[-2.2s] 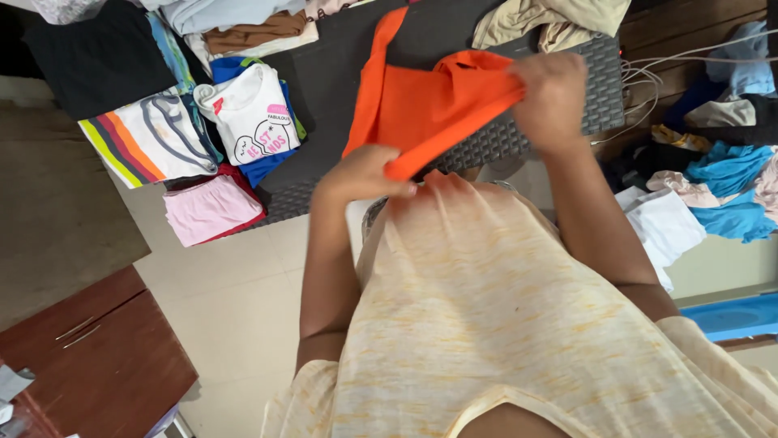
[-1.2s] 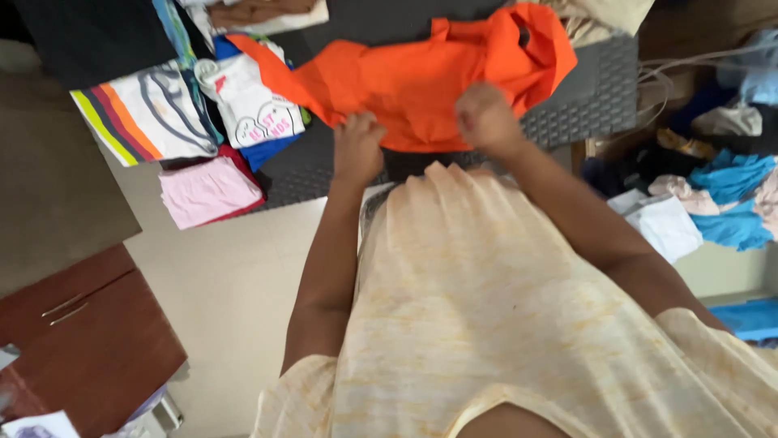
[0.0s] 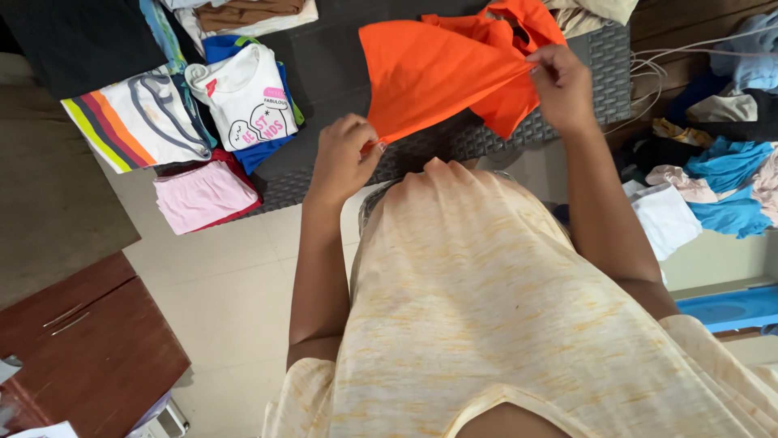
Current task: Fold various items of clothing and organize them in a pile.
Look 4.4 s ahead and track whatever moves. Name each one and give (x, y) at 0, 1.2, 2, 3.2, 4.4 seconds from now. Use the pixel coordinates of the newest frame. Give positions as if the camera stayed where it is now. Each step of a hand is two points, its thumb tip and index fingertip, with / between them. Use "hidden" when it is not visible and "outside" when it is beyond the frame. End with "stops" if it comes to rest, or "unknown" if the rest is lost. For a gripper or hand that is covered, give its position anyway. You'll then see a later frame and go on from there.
orange garment: (456, 71) (479, 59) (413, 73) (426, 66) (425, 52)
left hand: (383, 145)/(373, 144) (441, 129)/(430, 89) (384, 116)/(386, 96) (393, 153)/(406, 141) (346, 124)/(348, 127)
right hand: (535, 68)/(533, 60) (448, 111)/(439, 97) (457, 129)/(449, 113) (523, 55)/(529, 31) (533, 52)/(529, 47)

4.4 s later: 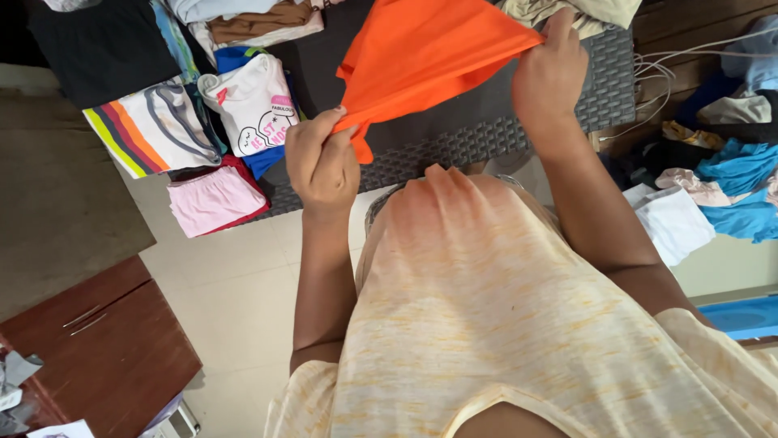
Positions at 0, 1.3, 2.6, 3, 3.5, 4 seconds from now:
orange garment: (425, 55) (429, 41) (379, 54) (377, 55) (383, 64) (451, 114)
left hand: (347, 125)/(348, 128) (275, 125)/(267, 115) (314, 68)/(293, 29) (424, 123)/(404, 75) (405, 117)/(412, 88) (392, 117)/(387, 103)
right hand: (535, 54)/(531, 49) (602, 26)/(599, 20) unknown

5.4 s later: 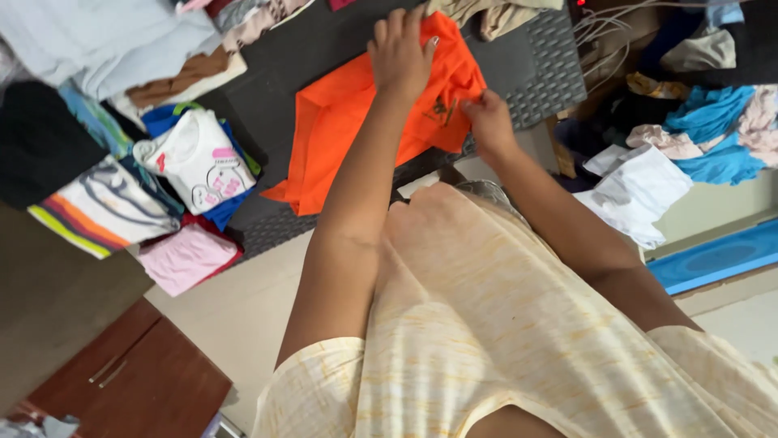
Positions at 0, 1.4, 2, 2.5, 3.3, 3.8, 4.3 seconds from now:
orange garment: (371, 116) (316, 150) (311, 165) (314, 149) (311, 152) (314, 143) (280, 156)
left hand: (430, 38)/(423, 7) (291, 175)/(301, 157) (290, 191)/(273, 184) (292, 197)/(289, 192) (283, 174)/(271, 171) (332, 165)/(305, 151) (308, 175)/(299, 167)
right hand: (463, 100)/(464, 96) (332, 193)/(314, 175) (332, 157)/(326, 138) (377, 148)/(364, 138) (351, 138)/(346, 124) (341, 161)/(322, 144) (334, 199)/(319, 177)

